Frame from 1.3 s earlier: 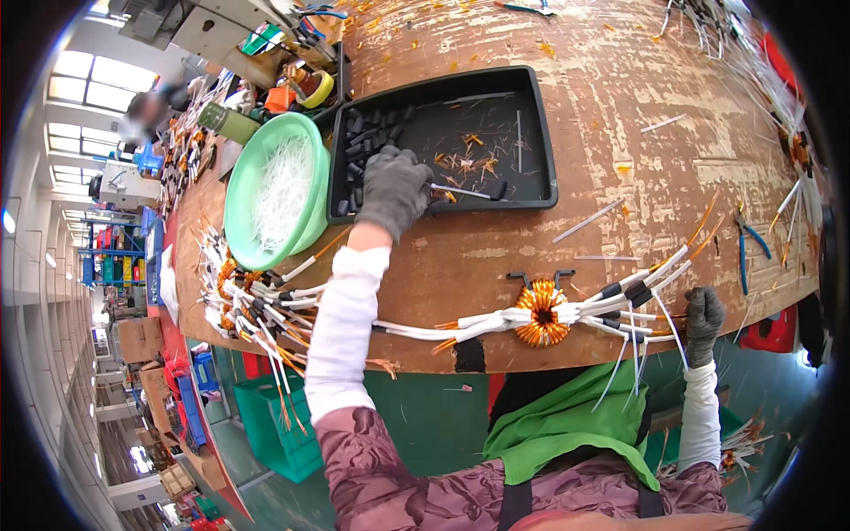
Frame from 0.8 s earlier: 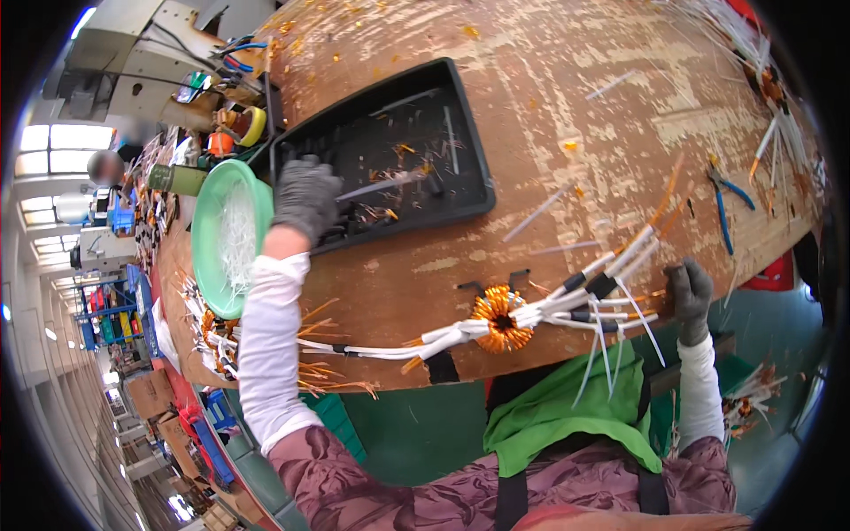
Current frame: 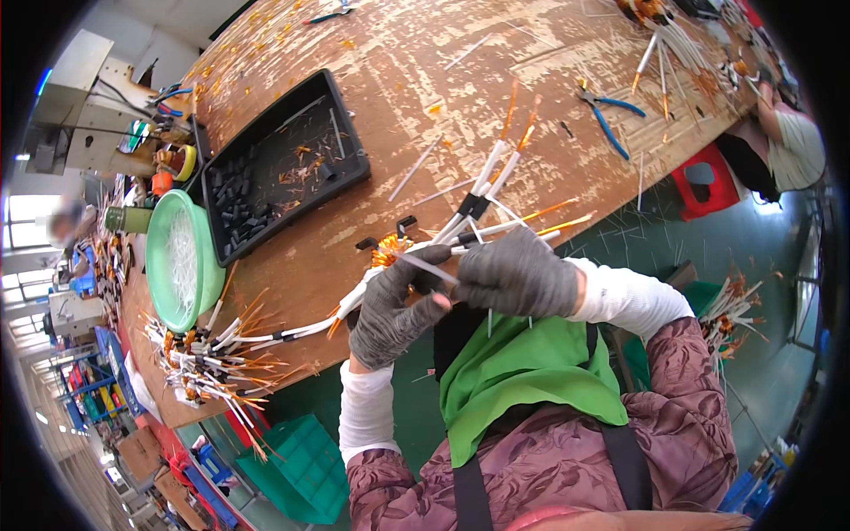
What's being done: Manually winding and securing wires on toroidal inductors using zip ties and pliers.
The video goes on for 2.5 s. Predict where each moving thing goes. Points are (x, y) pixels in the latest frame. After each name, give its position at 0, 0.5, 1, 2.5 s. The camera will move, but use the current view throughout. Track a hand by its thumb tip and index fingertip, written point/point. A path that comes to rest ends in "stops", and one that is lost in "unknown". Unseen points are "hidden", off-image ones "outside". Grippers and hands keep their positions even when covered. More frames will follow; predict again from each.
white zip tie: (429, 268) (385, 219) (418, 204) (461, 220)
copper toroidal inductor with white sleeved leads: (392, 255) (415, 265) (419, 265) (396, 264)
left hand: (453, 297)/(451, 272) (391, 215)/(400, 207) (431, 206)/(439, 199) (448, 223)/(443, 212)
right hand: (467, 292)/(465, 276) (494, 219)/(495, 210) (474, 221)/(466, 217) (483, 222)/(474, 226)

